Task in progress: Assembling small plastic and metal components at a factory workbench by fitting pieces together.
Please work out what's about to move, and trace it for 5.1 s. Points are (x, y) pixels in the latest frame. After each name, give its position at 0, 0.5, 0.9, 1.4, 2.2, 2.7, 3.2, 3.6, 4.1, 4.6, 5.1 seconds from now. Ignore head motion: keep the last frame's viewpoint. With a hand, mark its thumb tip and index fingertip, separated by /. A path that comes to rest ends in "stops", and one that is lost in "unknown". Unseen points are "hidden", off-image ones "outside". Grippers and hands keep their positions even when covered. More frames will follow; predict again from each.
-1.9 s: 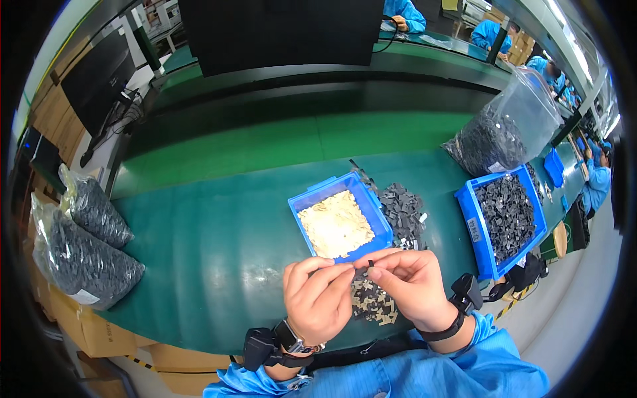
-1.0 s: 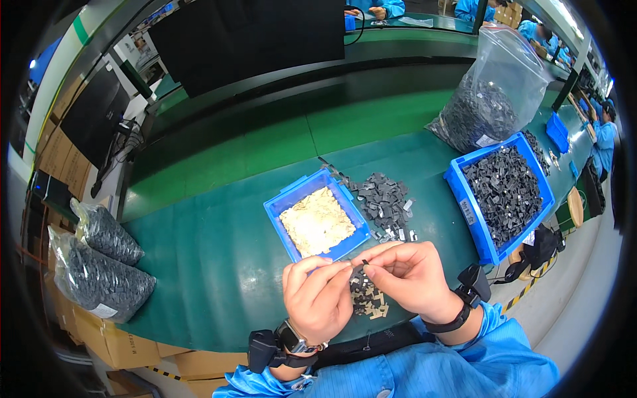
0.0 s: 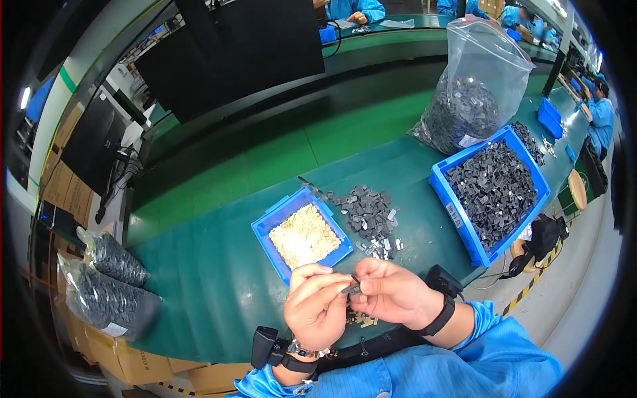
small gray plastic piece: (350, 290) (364, 296) (361, 296) (361, 299) (351, 297) (350, 298) (340, 294) (339, 291) (342, 299) (347, 290) (348, 301)
small black adhesive strip: (355, 280) (365, 289) (366, 292) (364, 295) (357, 296) (356, 289) (348, 286) (348, 286) (349, 297) (353, 290) (352, 298)
left hand: (345, 285)/(347, 284) (351, 290)/(354, 289) (341, 300)/(351, 292) (336, 308)/(347, 298) (327, 305)/(337, 295) (330, 303)/(338, 295) (320, 303)/(329, 294) (319, 298)/(328, 294) (323, 302)/(331, 297) (328, 299)/(336, 292) (327, 310)/(333, 306)
right hand: (365, 280)/(359, 274) (374, 292)/(362, 289) (370, 297)/(366, 290) (372, 298)/(376, 293) (359, 307)/(358, 295) (354, 294)/(352, 295) (350, 295)/(345, 287) (346, 294)/(343, 291) (347, 295)/(349, 305) (358, 291)/(362, 288) (354, 303)/(351, 314)

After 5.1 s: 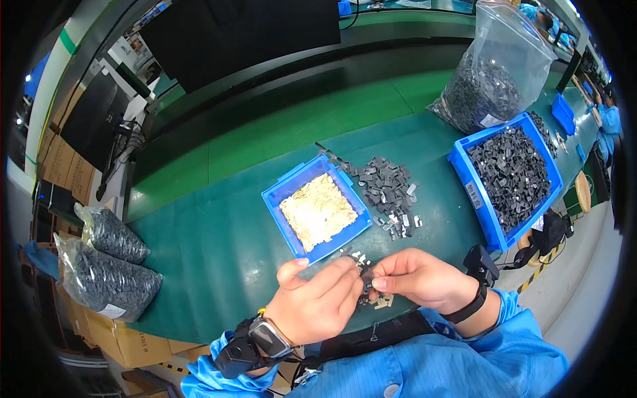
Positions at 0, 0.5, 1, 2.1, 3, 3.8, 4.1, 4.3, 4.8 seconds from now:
small gray plastic piece: (366, 279) (349, 280) (356, 290) (348, 297) (355, 291) (354, 294) (354, 295) (353, 298) (354, 305)
small black adhesive strip: (370, 276) (374, 271) (369, 283) (374, 283) (361, 288) (361, 289) (362, 289) (364, 288) (361, 299)
left hand: (344, 289)/(351, 284) (324, 284)/(336, 278) (327, 292)/(341, 288) (329, 295)/(340, 294) unknown
right hand: (373, 281)/(369, 293) (370, 283)/(369, 285) (367, 295)/(369, 295) (372, 298)/(365, 292) (366, 301)/(368, 295) (367, 302)/(368, 296) (365, 302)/(367, 297) (365, 297)/(364, 300) (374, 300)/(363, 293)

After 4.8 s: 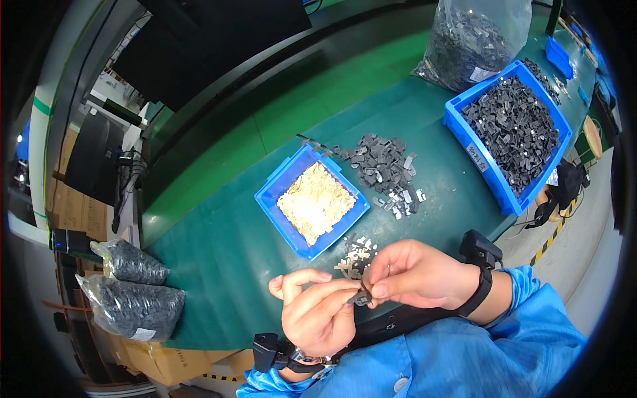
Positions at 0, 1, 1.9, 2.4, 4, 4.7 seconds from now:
small gray plastic piece: hidden hidden (416, 201) (343, 227) (311, 251) (343, 261)
left hand: (348, 295)/(353, 294) (352, 274)/(351, 276) (320, 245)/(309, 250) (334, 240)/(329, 234) (310, 251)/(310, 245) (329, 262)/(332, 261)
right hand: (379, 290)/(367, 284) (429, 236)/(423, 224) (416, 206)/(415, 202) (353, 228)/(348, 234) (325, 258)/(318, 246) (356, 261)/(344, 255)

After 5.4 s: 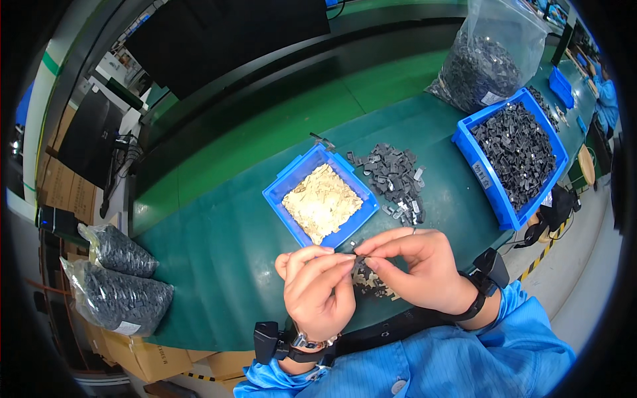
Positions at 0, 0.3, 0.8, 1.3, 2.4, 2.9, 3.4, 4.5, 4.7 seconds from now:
small gray plastic piece: (359, 261) (362, 268) (373, 294) (381, 272) hidden hidden hidden hidden hidden
small black adhesive strip: (362, 256) (368, 261) (375, 288) (384, 270) hidden hidden hidden hidden hidden
small gray plastic piece: hidden hidden hidden hidden (409, 213) (349, 238) (330, 232) (337, 231) (343, 240)
small black adhesive strip: hidden hidden hidden hidden hidden hidden hidden (342, 199) (347, 232)
left hand: (344, 267)/(351, 264) (346, 272)/(353, 270) (369, 283)/(365, 289) (366, 274)/(371, 265) (368, 248)/(368, 233) (354, 250)/(337, 233) (325, 241)/(320, 234) (327, 238)/(326, 232) (330, 242)/(330, 238)
right hand: (369, 265)/(366, 258) (374, 265)/(370, 262) (387, 301)/(388, 286) (392, 276)/(389, 263) (404, 223)/(401, 208) (361, 242)/(359, 235) (358, 168)/(355, 159) (344, 202)/(344, 202) (348, 242)/(348, 241)

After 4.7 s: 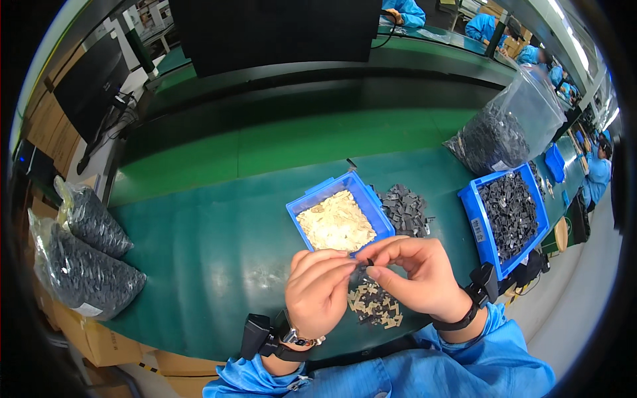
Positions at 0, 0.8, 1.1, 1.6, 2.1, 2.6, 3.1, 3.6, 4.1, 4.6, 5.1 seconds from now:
small gray plastic piece: (361, 268) (376, 276) (381, 277) (389, 280) (394, 282) (397, 312) (387, 301) (388, 296) hidden hidden hidden
small black adhesive strip: (370, 262) (387, 270) (391, 273) (400, 275) (402, 276) (401, 302) (391, 299) (392, 294) hidden hidden hidden
small gray plastic piece: hidden hidden hidden hidden hidden hidden hidden hidden hidden (375, 260) (350, 253)
left hand: (346, 268)/(351, 265) (359, 280)/(368, 275) (364, 282)/(375, 277) (371, 281)/(381, 278) (374, 281)/(384, 278) (388, 299)/(396, 300) (376, 294)/(385, 291) (382, 296)/(379, 298) (341, 257)/(341, 250) (354, 272)/(363, 263) (335, 259)/(336, 247)
right hand: (371, 271)/(369, 270) (388, 280)/(385, 279) (393, 282)/(390, 282) (403, 283)/(401, 284) (404, 284)/(401, 284) (408, 309)/(403, 300) (392, 308)/(394, 291) (392, 299)/(393, 289) (445, 235)/(444, 220) (383, 271)/(383, 261) (351, 260)/(350, 247)

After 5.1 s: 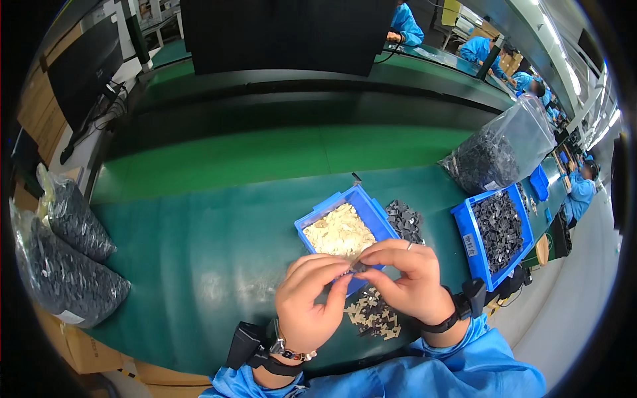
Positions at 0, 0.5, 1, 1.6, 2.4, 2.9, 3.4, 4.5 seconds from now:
small gray plastic piece: (357, 267) (355, 269) (351, 264) (354, 264) (358, 273) (356, 276) (363, 300) hidden
small black adhesive strip: (356, 177) (356, 177) (356, 177) (376, 204) (366, 267) (364, 270) (368, 294) hidden
left hand: (340, 273)/(343, 261) (338, 274)/(343, 265) (337, 269)/(343, 263) (341, 271)/(345, 266) (345, 279)/(347, 286) (343, 278)/(345, 288) (353, 290)/(353, 297) (460, 384)/(451, 378)
right hand: (359, 274)/(359, 261) (354, 280)/(358, 268) (379, 181)/(380, 178) (376, 212)/(373, 207) (366, 277)/(363, 273) (366, 278)/(362, 274) (371, 305)/(376, 293) (519, 258)/(520, 248)

